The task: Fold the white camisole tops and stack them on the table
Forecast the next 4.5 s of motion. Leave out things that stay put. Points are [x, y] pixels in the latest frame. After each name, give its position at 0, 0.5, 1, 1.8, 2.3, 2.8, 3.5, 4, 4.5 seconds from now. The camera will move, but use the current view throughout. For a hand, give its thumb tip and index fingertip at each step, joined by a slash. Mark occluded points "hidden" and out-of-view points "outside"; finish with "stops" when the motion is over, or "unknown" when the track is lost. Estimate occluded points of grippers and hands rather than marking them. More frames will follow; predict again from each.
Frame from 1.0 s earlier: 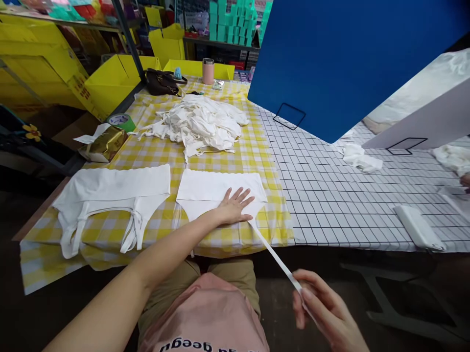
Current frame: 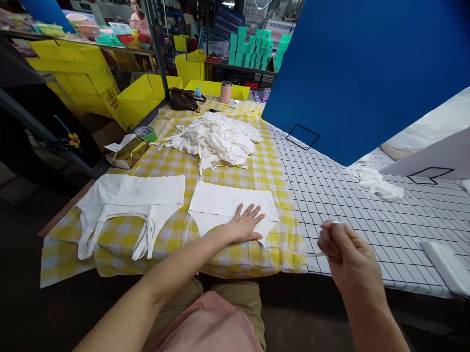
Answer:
left hand: [263, 237]/[264, 217] [274, 224]/[274, 229] [251, 219]/[252, 222] [251, 213]/[252, 214] [252, 212]/[252, 213] [252, 218]/[252, 215] [198, 217]/[204, 205] [199, 227]/[205, 211] [199, 227]/[205, 212]
right hand: [332, 223]/[321, 229] [272, 229]/[271, 236] [263, 226]/[259, 230] [255, 210]/[252, 213] [253, 209]/[253, 213] [256, 217]/[258, 217] [214, 291]/[210, 279] unknown

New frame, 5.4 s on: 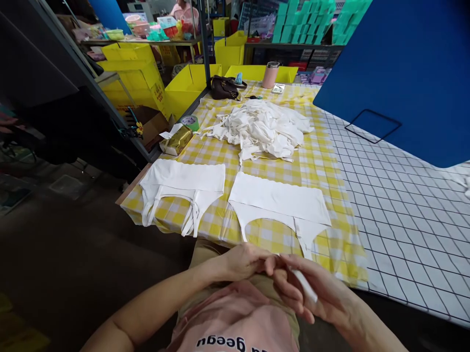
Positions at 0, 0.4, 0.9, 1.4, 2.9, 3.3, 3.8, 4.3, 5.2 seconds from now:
left hand: [269, 263]/[279, 273] [258, 249]/[260, 261] [276, 237]/[279, 244] [271, 231]/[273, 242] [259, 198]/[258, 201] [259, 198]/[257, 201] [256, 201]/[257, 202] [253, 200]/[257, 204] [242, 176]/[241, 176]
right hand: [279, 253]/[271, 273] [280, 231]/[285, 250] [279, 220]/[281, 241] [277, 229]/[264, 223] [268, 200]/[260, 200] [267, 200]/[259, 200] [264, 200]/[257, 200] [249, 264]/[237, 258] unknown

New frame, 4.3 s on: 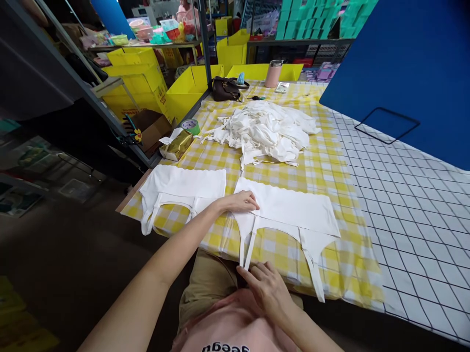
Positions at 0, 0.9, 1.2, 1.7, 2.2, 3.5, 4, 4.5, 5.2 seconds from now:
white camisole top: [286, 209] [282, 209] [300, 183] [283, 231] [280, 234] [280, 220] [280, 214] [283, 217] [283, 217]
left hand: [254, 208]/[259, 213] [243, 182]/[242, 182] [253, 159]/[251, 160] [225, 229]/[237, 230] [222, 238]/[235, 239] [239, 191]/[236, 196] [238, 184]/[242, 180] [152, 200]/[154, 192] [157, 179]/[152, 177]

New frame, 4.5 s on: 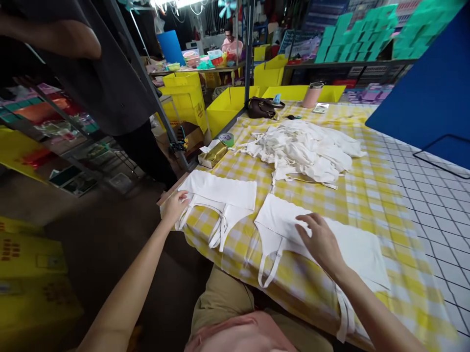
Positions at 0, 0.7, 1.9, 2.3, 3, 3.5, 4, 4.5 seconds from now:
white camisole top: [317, 241] [317, 241] [312, 237] [314, 236] [301, 270] [310, 279] [198, 220] [218, 193]
left hand: [188, 199]/[190, 192] [193, 181]/[188, 178] [269, 206]/[266, 204] [274, 198]/[272, 198] [237, 251]/[252, 253] [225, 223]/[231, 223] [159, 178]/[162, 180] [193, 171]/[191, 177]
right hand: [300, 223]/[297, 219] [254, 193]/[256, 196] [372, 246]/[379, 252] [376, 239]/[378, 247] [381, 329]/[369, 329] [460, 330]/[434, 314] [258, 213]/[261, 224] [254, 187]/[254, 192]

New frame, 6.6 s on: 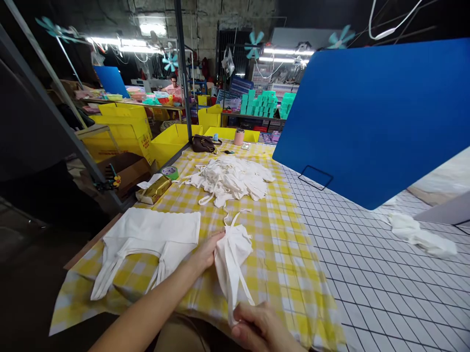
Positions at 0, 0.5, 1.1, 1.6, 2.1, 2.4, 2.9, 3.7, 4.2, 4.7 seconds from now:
white camisole top: [232, 259] [240, 276] [223, 290] [241, 272] [246, 270] [291, 253] [231, 284] [227, 286] [231, 288] [232, 287]
left hand: [228, 233]/[228, 233] [204, 241]/[204, 239] [209, 253]/[206, 263] [201, 234]/[213, 235] [237, 229]/[237, 240] [245, 214]/[250, 224] [185, 268]/[180, 275] [211, 251]/[212, 254] [222, 248]/[222, 255] [216, 257]/[213, 263]
right hand: [232, 326]/[242, 339] [298, 330]/[301, 337] [245, 273]/[249, 277] [288, 273]/[289, 271] [262, 241]/[256, 241] [299, 273]/[291, 269] [258, 256]/[256, 259] [239, 245]/[240, 235] [238, 250]/[238, 246] [228, 257]/[218, 255]

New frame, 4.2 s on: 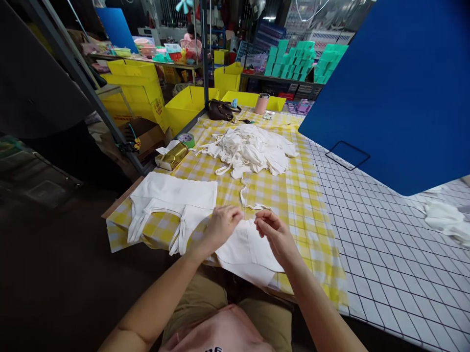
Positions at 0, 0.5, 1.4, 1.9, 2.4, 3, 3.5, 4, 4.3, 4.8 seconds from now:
white camisole top: [248, 250] [250, 249] [327, 256] outside [291, 281] [271, 232] [270, 226] [271, 227] [265, 227] [267, 214]
left hand: [241, 216]/[241, 222] [236, 223]/[232, 228] [242, 234]/[230, 232] outside/[137, 316] [227, 226]/[220, 227] [235, 196]/[237, 197] [226, 213]/[232, 198] [227, 206]/[236, 205] [225, 210]/[235, 204] [227, 193]/[232, 186]
right hand: [259, 220]/[258, 216] [245, 224]/[236, 222] [421, 227]/[410, 229] unknown

